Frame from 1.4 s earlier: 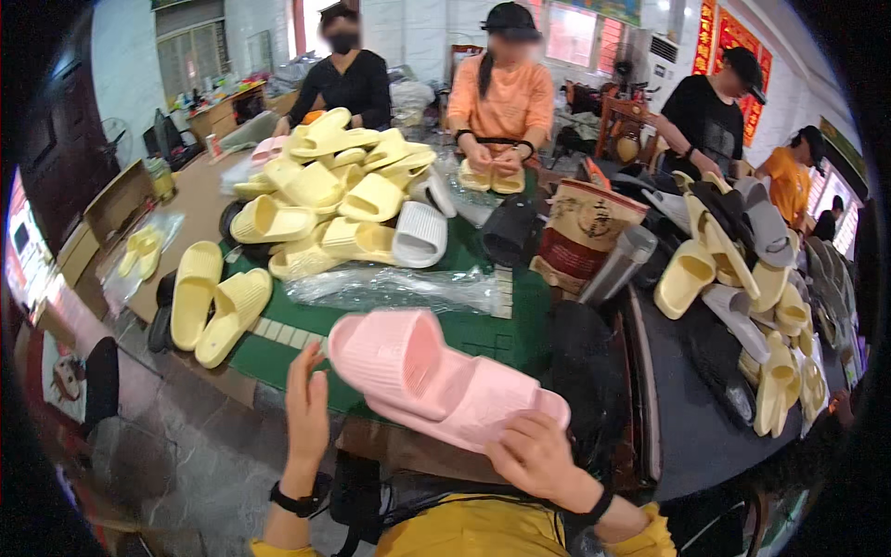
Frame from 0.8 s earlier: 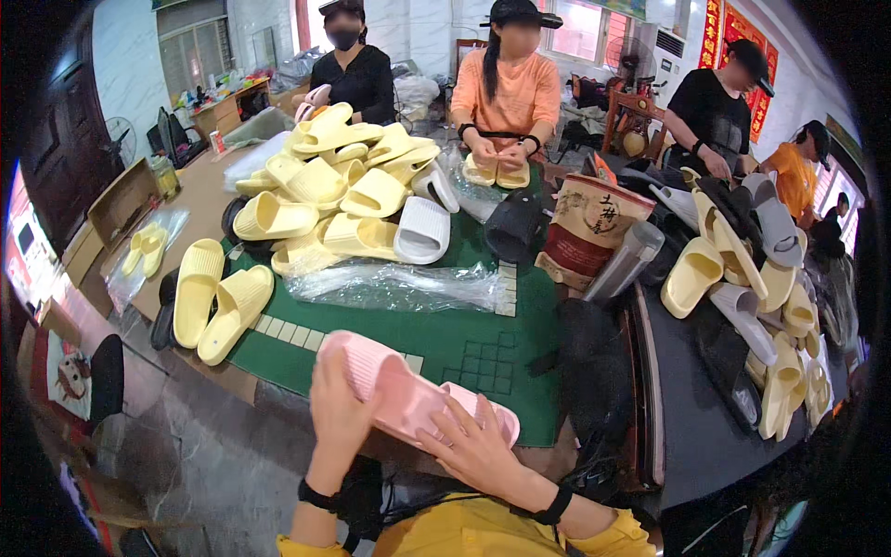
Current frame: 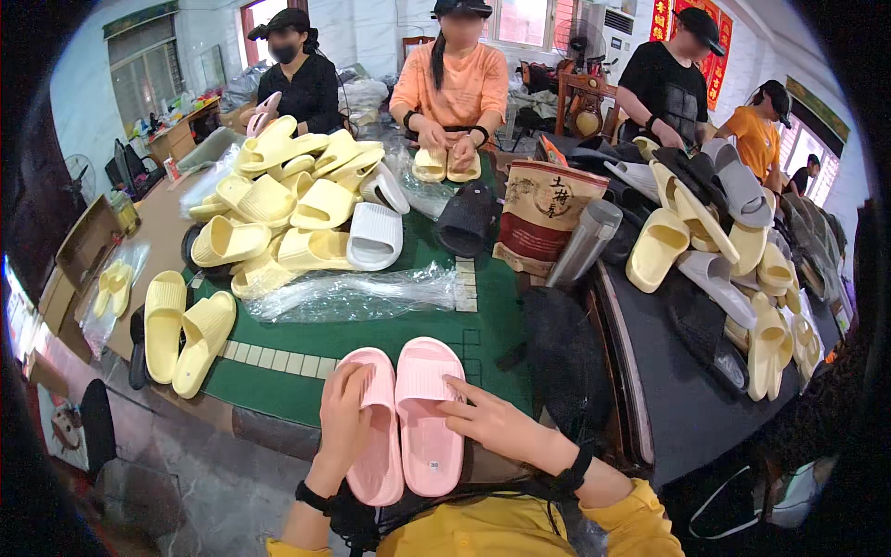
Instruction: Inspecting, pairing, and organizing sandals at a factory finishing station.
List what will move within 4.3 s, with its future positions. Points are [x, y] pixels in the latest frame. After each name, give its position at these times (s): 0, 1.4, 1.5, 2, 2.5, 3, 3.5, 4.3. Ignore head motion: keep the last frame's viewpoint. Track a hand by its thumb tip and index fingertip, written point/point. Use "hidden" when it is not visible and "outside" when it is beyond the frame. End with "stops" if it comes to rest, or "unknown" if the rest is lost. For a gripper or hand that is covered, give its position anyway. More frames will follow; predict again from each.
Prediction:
pink slide sandal, right foot: [430, 415] [454, 414] stops
thin clear plastic tie: hidden [535, 270] [586, 276] hidden hidden hidden [515, 538] hidden
right hand: [463, 428]/[454, 421] [617, 266]/[610, 264] [677, 280]/[672, 277] [659, 389]/[636, 394] [721, 471]/[692, 480] [708, 462]/[678, 466] [627, 430]/[609, 413] [467, 442]/[457, 419]

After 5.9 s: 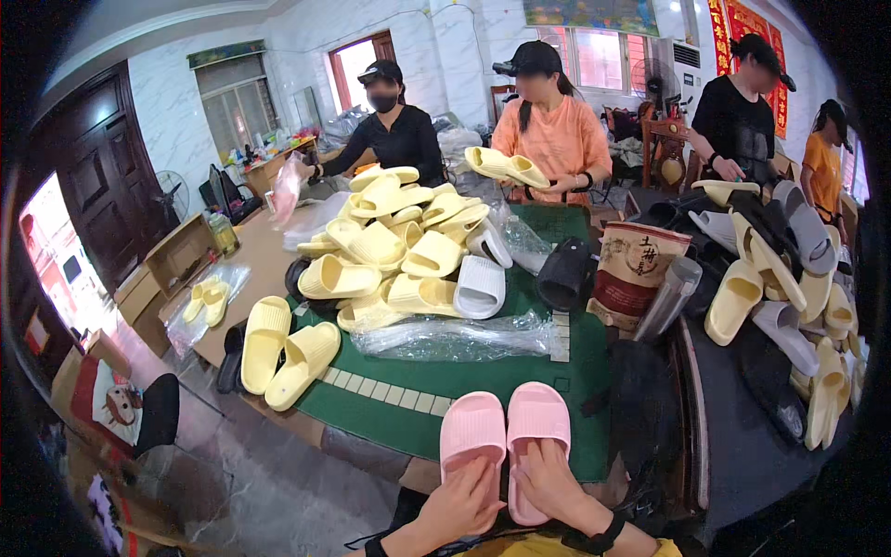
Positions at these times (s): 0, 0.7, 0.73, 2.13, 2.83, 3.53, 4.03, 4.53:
pink slide sandal, left foot: [472, 443] [472, 446] [472, 446] [480, 455] [477, 473] stops
thin clear plastic tie: hidden hidden hidden [468, 390] [487, 405] [496, 397] [499, 403] [497, 407]
left hand: [502, 506]/[491, 469] [510, 484]/[494, 456] [512, 483]/[495, 456] [523, 484]/[502, 460] [473, 409]/[474, 399] [487, 406]/[489, 405] stops
right hand: [518, 473]/[527, 443] [556, 466]/[552, 449] [568, 451]/[561, 442] [483, 391]/[483, 388] [492, 417]/[493, 410] [509, 399]/[501, 392] [507, 405]/[506, 398] [501, 411]/[502, 403]

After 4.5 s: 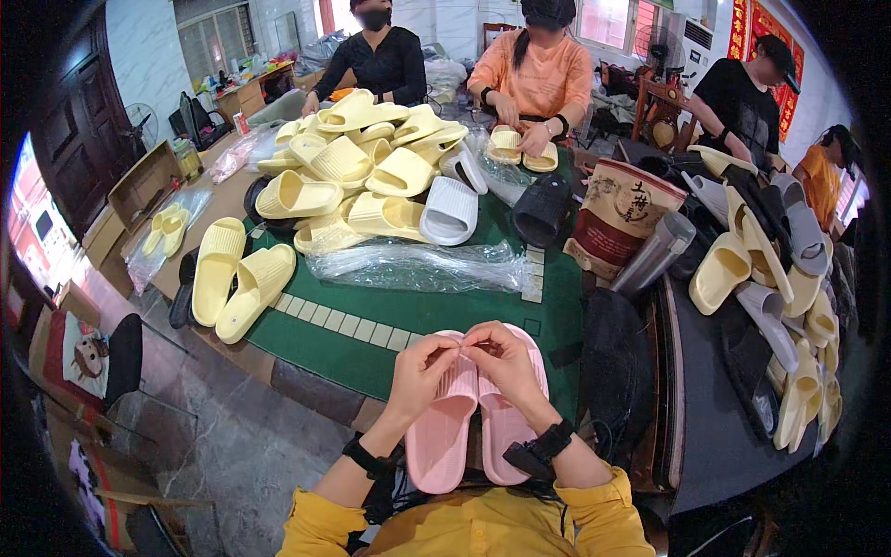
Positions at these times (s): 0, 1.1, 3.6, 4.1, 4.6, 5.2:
pink slide sandal, left foot: [441, 418] [442, 411] [220, 277] stops
yellow slide sandal, left foot: [820, 322] [820, 322] [820, 322] [850, 349] [650, 332] [442, 392]
yellow slide sandal, right foot: hidden [831, 335] [831, 335] [842, 321] [625, 229] [466, 324]
thin clear plastic tie: [461, 345] [441, 336] hidden hidden hidden hidden
left hand: [454, 350]/[457, 348] [431, 344]/[433, 346] unknown
right hand: [465, 351]/[467, 341] [449, 344]/[450, 342] [808, 349]/[827, 324] [835, 373]/[844, 370] [645, 430]/[660, 394] [482, 466]/[486, 442]

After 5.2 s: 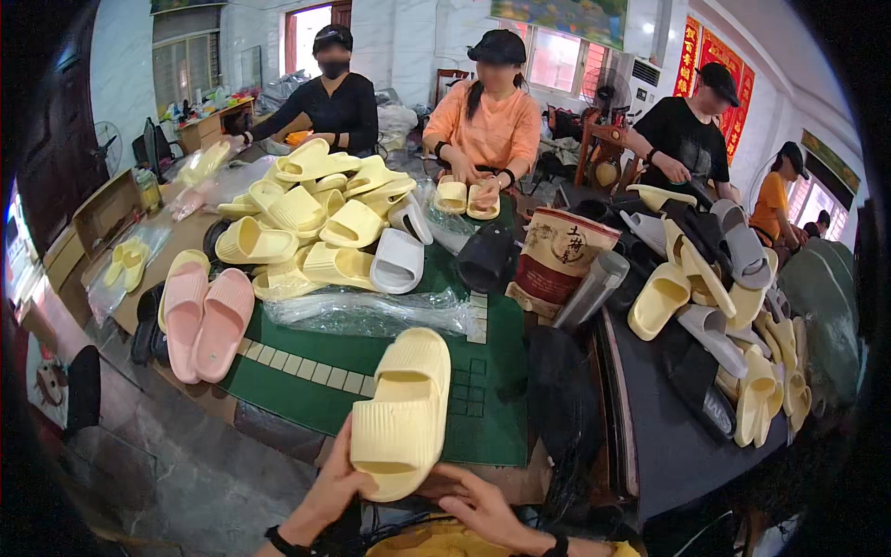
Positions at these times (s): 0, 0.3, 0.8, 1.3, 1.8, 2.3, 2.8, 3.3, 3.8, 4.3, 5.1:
yellow slide sandal, left foot: [398, 429] [380, 445] [331, 464] [380, 425] [382, 425] stops
yellow slide sandal, right foot: [416, 365] [424, 383] [452, 415] [443, 429] [439, 428] [450, 431] stops
thin clear plastic tie: hidden hidden hidden hidden hidden [471, 321] [493, 295] hidden hidden hidden [421, 531]
left hand: [376, 483]/[357, 417] [339, 471]/[335, 442] [253, 453]/[259, 431] [367, 360]/[369, 338] [412, 431]/[410, 391] [373, 366]/[369, 335] [343, 319]/[332, 300] [335, 318]/[330, 286] [470, 475]/[476, 465] [424, 476]/[419, 473] [395, 539]/[395, 534]
right hand: [444, 494]/[445, 472] [426, 423]/[430, 387] [447, 400]/[445, 360] [435, 417]/[431, 378] [447, 400]/[443, 372] [484, 319]/[486, 318] [553, 292]/[551, 293] [712, 338]/[709, 332] [536, 475]/[538, 468] [572, 453]/[585, 423] [455, 532]/[442, 528]

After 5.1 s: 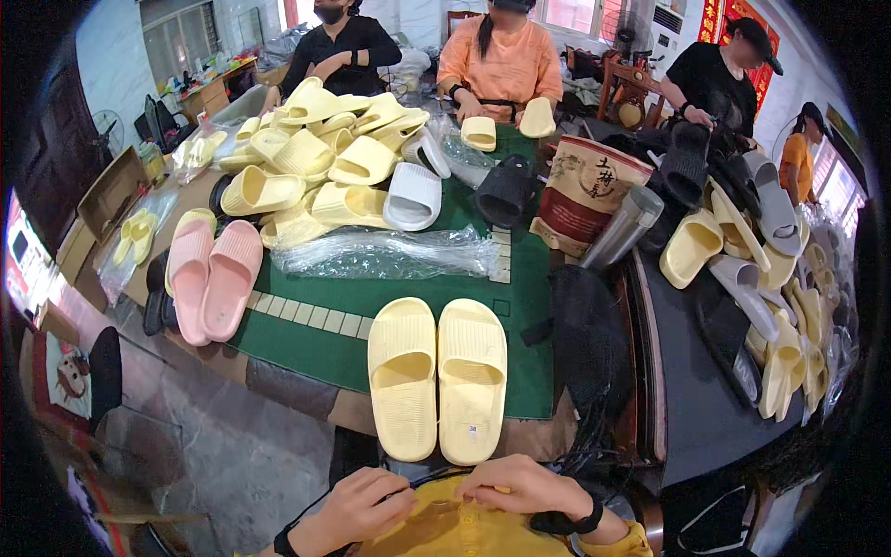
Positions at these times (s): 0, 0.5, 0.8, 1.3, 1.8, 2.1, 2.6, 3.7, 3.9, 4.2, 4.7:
yellow slide sandal, left foot: [404, 377] [404, 377] [404, 377] [402, 371] [402, 371] [403, 371] [405, 369] [426, 379] stops
thin clear plastic tie: [437, 493] [433, 477] [438, 472] hidden hidden hidden [422, 282] hidden hidden hidden [425, 302]
left hand: [411, 502]/[409, 497] [411, 496]/[408, 492] [413, 481]/[409, 478] [433, 398]/[425, 394] [435, 390]/[423, 392] [433, 391]/[425, 364] [430, 392]/[422, 369] [403, 295]/[406, 280] [390, 297]/[391, 286] [387, 301]/[391, 303] [413, 310]/[418, 308]
right hand: [473, 495]/[460, 490] [471, 471]/[461, 472] [471, 462]/[460, 463] [514, 361]/[504, 351] [514, 299]/[515, 301] [473, 278]/[471, 279] [414, 284]/[427, 288] [404, 286]/[407, 284] [422, 275]/[423, 270] [433, 286]/[427, 276] [436, 297]/[434, 290]

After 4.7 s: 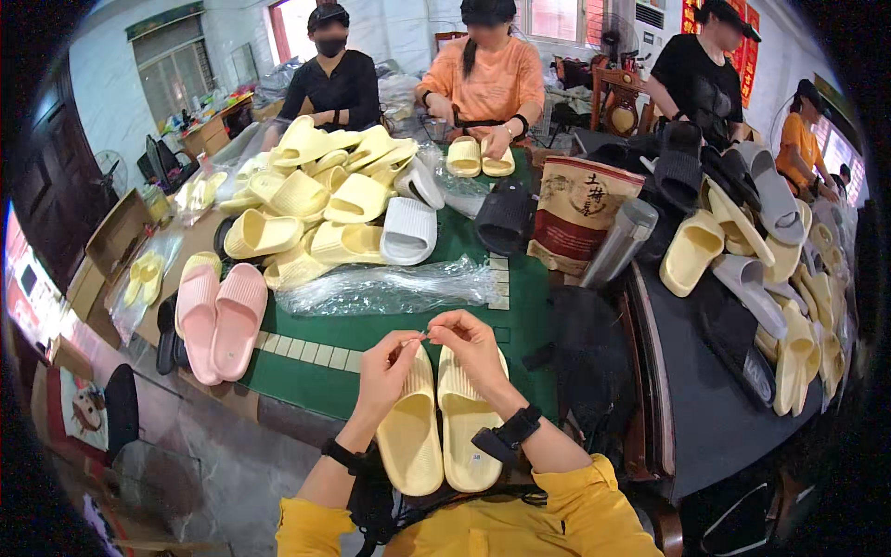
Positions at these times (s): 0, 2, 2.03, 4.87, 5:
yellow slide sandal, left foot: [409, 422] [409, 422] [409, 422] [209, 314] [209, 315]
yellow slide sandal, right foot: [471, 415] [471, 415] [471, 415] [258, 310] [257, 311]
yellow slide sandal, left foot: [792, 362] [792, 362] [792, 362] [414, 390] [411, 390]
yellow slide sandal, right foot: [807, 366] [807, 366] [807, 366] [457, 365] [458, 369]
left hand: [413, 344]/[419, 341] [396, 377]/[393, 350] [399, 393]/[395, 364] [244, 333]/[240, 308] [250, 343]/[245, 317]
right hand: [434, 331]/[432, 323] [434, 314]/[437, 317] [436, 312]/[439, 315] [416, 418]/[428, 376] [416, 419]/[421, 377]

